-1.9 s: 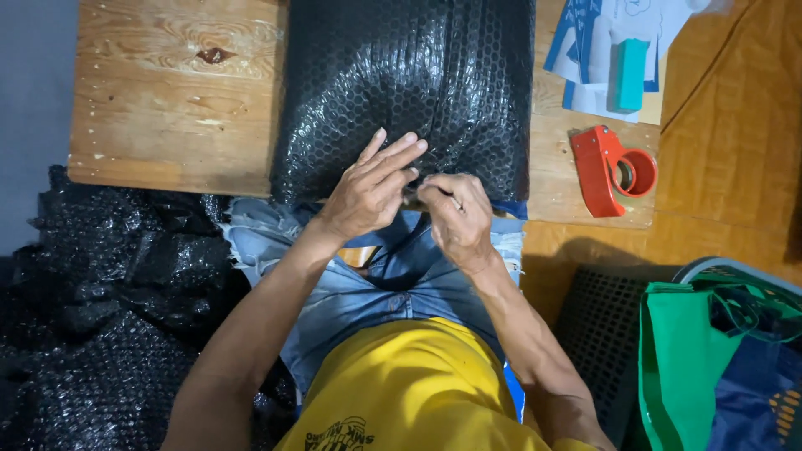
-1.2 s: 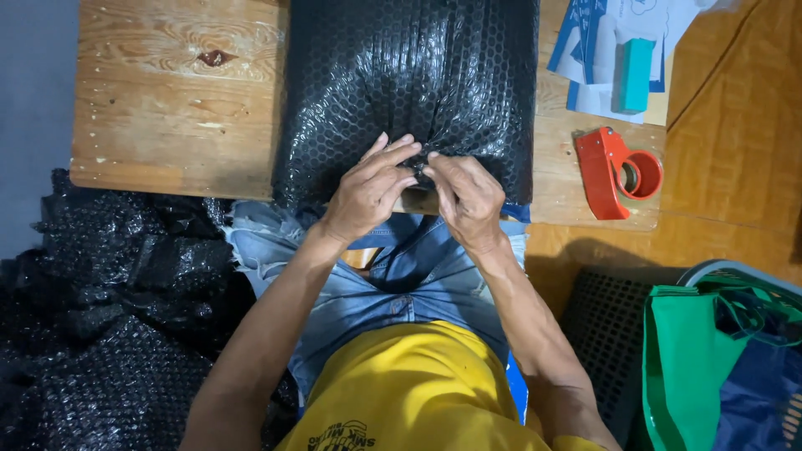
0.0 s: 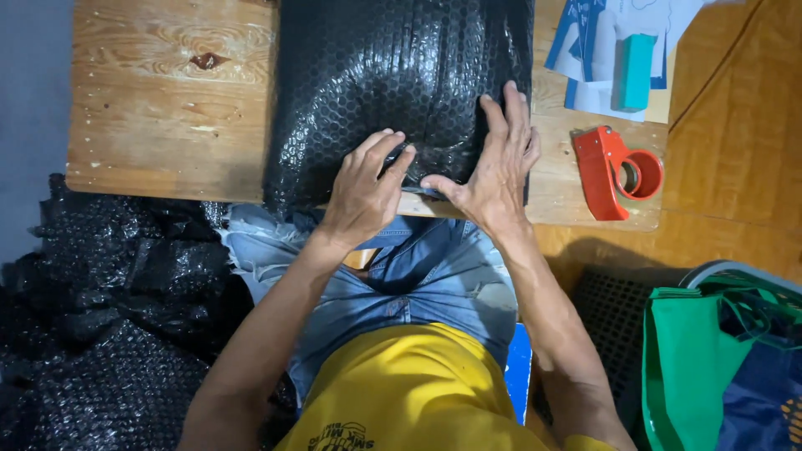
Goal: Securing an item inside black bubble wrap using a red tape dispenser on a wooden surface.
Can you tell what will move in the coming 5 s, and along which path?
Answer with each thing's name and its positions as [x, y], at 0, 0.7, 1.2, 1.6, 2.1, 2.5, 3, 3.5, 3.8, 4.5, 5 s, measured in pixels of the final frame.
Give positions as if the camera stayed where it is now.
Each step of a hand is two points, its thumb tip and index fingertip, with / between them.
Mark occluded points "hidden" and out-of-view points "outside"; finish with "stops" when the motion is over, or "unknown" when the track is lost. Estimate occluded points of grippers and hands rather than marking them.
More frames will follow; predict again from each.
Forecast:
black bubble-wrapped package: [400, 100] [400, 101] [397, 100] [398, 104] [396, 102] [392, 104] [393, 98] [400, 88] [415, 86] [411, 86] [407, 85]
left hand: [400, 178]/[413, 149] [402, 166]/[399, 126] [397, 138]/[397, 131] [397, 143]/[398, 130] [393, 208]/[393, 207] [348, 204]/[353, 203] [365, 189]/[382, 190] [394, 153]/[418, 154] [405, 151]/[430, 147] [391, 153]/[408, 155] [395, 158]/[414, 163]
right hand: [415, 182]/[486, 100] [406, 146]/[480, 102] [428, 149]/[483, 98] [398, 176]/[482, 105] [405, 105]/[445, 38] [405, 117]/[449, 49] [406, 120]/[449, 50] [406, 116]/[442, 49] [387, 105]/[448, 32] [396, 147]/[449, 56] [438, 137]/[503, 74]

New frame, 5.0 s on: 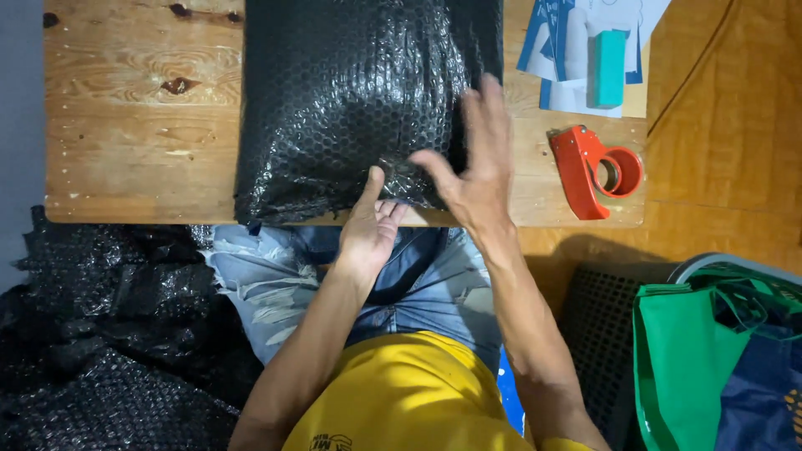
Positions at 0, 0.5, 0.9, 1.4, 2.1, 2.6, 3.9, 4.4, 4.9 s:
red tape dispenser: [593, 170] [598, 167] [594, 207] [477, 292] [447, 295] [442, 314] [441, 287] [534, 263] [589, 232]
left hand: [373, 175]/[394, 178] [407, 171]/[410, 178] [446, 212]/[450, 213] [432, 227]/[453, 227] [429, 254]/[422, 230] [390, 220]/[379, 200] [458, 330]/[480, 304] [564, 337]/[582, 322] [631, 407]/[651, 391]
right hand: [409, 155]/[467, 89] [562, 191]/[600, 180] [577, 222]/[596, 222] [471, 311]/[480, 303] [429, 336]/[453, 315] [432, 345]/[458, 328] [449, 319]/[457, 318] [522, 281]/[529, 292] [557, 249]/[587, 261]

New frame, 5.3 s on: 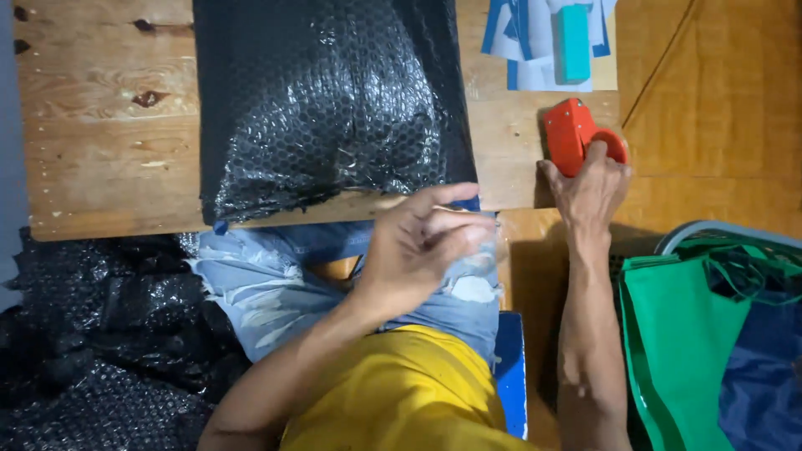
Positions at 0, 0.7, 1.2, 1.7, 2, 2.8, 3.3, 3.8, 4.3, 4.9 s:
strip of clear tape: [449, 210] [446, 271] [444, 301] [464, 285] [474, 282] [469, 250] [460, 289] [454, 283] [494, 235] [487, 231]
left hand: [474, 239]/[475, 189] [422, 298]/[411, 219] [449, 402]/[459, 335] [436, 374]/[458, 318] [419, 349]/[446, 338] [453, 251]/[454, 236] [441, 282]/[441, 268] [426, 289]/[440, 251] [444, 194]/[446, 157] [432, 176]/[442, 166]
right hand: [547, 163]/[588, 150] [487, 236]/[431, 248] [442, 263]/[431, 265] [493, 242]/[478, 241] [507, 223]/[487, 228] [533, 245]/[515, 227] [496, 282]/[467, 251] [464, 305]/[461, 293] [499, 228]/[479, 219] [492, 225]/[461, 203]

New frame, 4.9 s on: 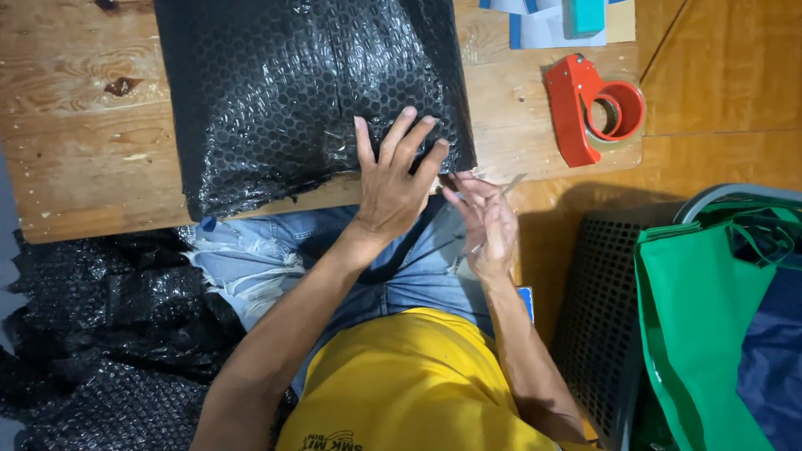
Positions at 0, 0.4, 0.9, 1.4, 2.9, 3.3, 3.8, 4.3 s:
strip of clear tape: [496, 210] [473, 208] [472, 187] [467, 187] [462, 183] [455, 186] [447, 183] [446, 176]
left hand: [435, 154]/[444, 142] [442, 165]/[447, 153] [440, 154]/[444, 155] [442, 160]/[445, 156] [439, 163]/[438, 159] [439, 159]/[442, 156] [445, 170]/[440, 158] [439, 157]/[439, 154]
right hand: [501, 205]/[468, 181] [507, 211]/[460, 185] [516, 191]/[459, 175] [520, 199]/[457, 181] [481, 198]/[481, 181] [458, 195]/[463, 181] [445, 175]/[447, 166] [434, 179]/[445, 166]

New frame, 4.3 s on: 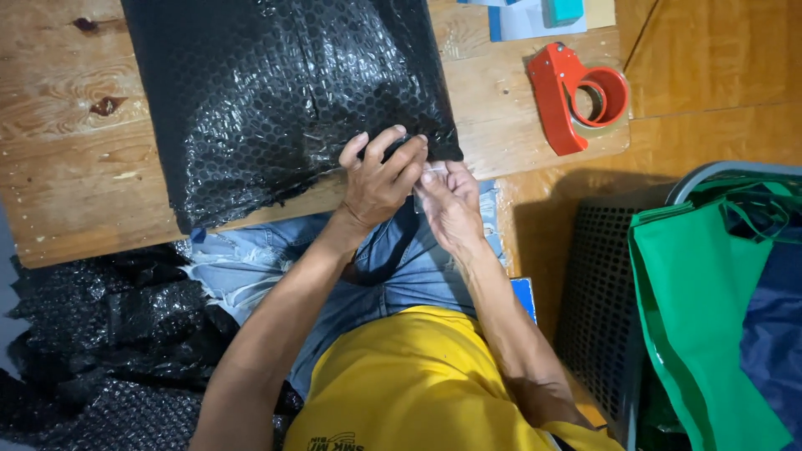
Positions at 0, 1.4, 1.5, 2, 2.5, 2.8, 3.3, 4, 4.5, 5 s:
strip of clear tape: [434, 173] [432, 177] [430, 177] [424, 144] [429, 133] hidden hidden hidden hidden hidden
left hand: [423, 154]/[423, 152] [430, 172]/[433, 150] [426, 166]/[432, 150] [412, 155]/[423, 144] [420, 164]/[425, 155] [426, 188]/[428, 178] [440, 129]/[415, 136] [409, 130]/[411, 147] [419, 139]/[410, 153] [402, 137]/[406, 153]
right hand: [421, 177]/[431, 163] [424, 192]/[421, 188] [428, 190]/[422, 183] [427, 141]/[428, 131] [449, 112]/[477, 95] [419, 128]/[446, 104] [428, 115]/[436, 114] [415, 152]/[445, 115] [437, 138]/[445, 136] [422, 146]/[442, 131]

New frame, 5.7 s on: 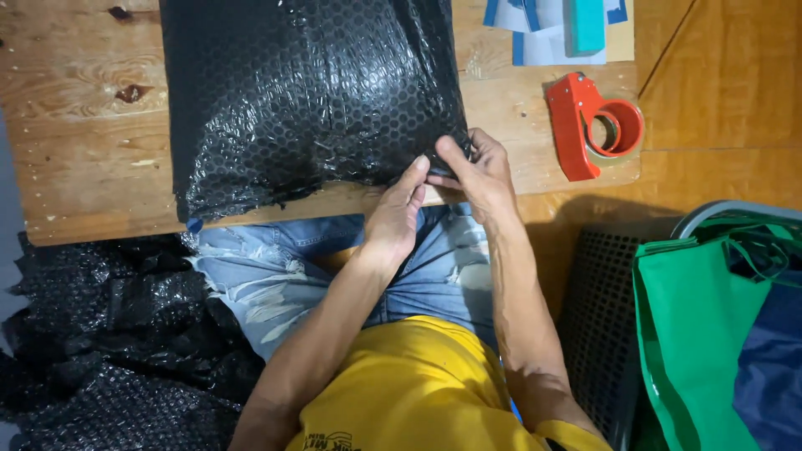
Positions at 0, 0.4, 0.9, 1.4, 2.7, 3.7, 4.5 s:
black bubble-wrapped package: [316, 95] [325, 96] [333, 96] [332, 96] [346, 100] stops
left hand: [426, 158]/[426, 161] [436, 150]/[433, 155] [449, 148]/[446, 145] [452, 148]/[448, 149] [274, 225]/[202, 206] [247, 223]/[239, 189] [268, 204]/[233, 182]
right hand: [440, 137]/[446, 144] [455, 128]/[458, 138] [446, 126]/[465, 132] [458, 146]/[470, 143] [452, 144]/[507, 112] [274, 205]/[251, 152] [288, 180]/[264, 147]

